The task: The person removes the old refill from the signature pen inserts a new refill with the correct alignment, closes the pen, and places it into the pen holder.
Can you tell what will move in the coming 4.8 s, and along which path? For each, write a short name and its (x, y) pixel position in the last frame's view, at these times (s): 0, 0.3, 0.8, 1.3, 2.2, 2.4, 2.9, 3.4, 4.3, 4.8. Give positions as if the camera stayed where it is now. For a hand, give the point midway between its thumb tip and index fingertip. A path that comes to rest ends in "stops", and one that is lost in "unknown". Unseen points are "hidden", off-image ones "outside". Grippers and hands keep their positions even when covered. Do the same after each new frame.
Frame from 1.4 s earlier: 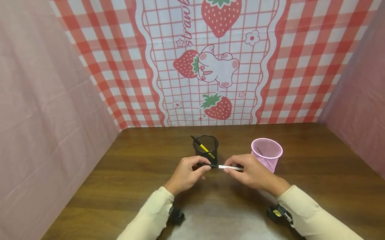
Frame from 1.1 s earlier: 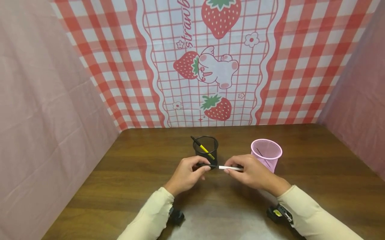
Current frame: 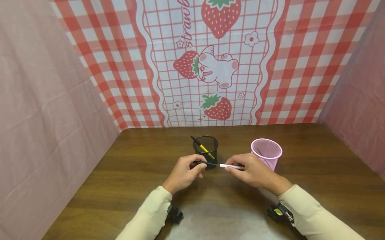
white pen barrel: (232, 167) (233, 166) (235, 166) (238, 165) (240, 164) (240, 164) (241, 165) (239, 167) (232, 178) (230, 182)
right hand: (229, 168) (230, 169) (232, 168) (235, 167) (239, 166) (239, 166) (239, 167) (237, 169) (231, 179) (229, 182)

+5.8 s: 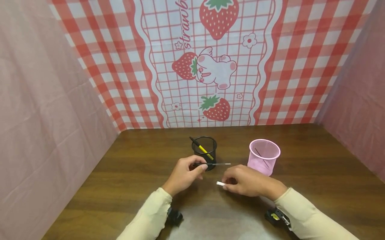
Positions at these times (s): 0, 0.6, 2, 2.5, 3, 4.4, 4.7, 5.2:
right hand: (226, 186) (226, 185) (225, 170) (225, 171) stops

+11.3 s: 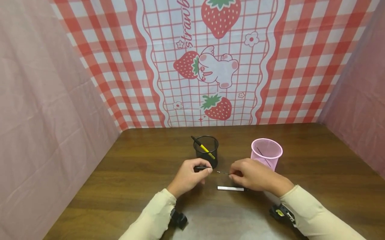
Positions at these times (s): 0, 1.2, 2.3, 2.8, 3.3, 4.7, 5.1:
thin pen refill: (230, 175) (231, 180) (233, 185) (238, 186) stops
right hand: (234, 177) (236, 181) (236, 180) (235, 177) (236, 170) (253, 148) (257, 146)

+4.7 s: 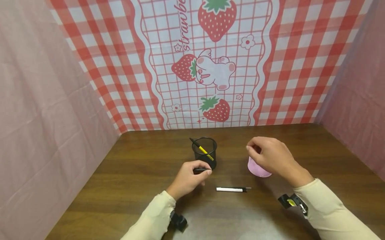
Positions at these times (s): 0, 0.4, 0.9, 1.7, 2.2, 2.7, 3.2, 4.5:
right hand: (251, 149) (254, 147) (257, 147) (254, 153) (257, 158) (257, 161) (254, 156) (253, 146)

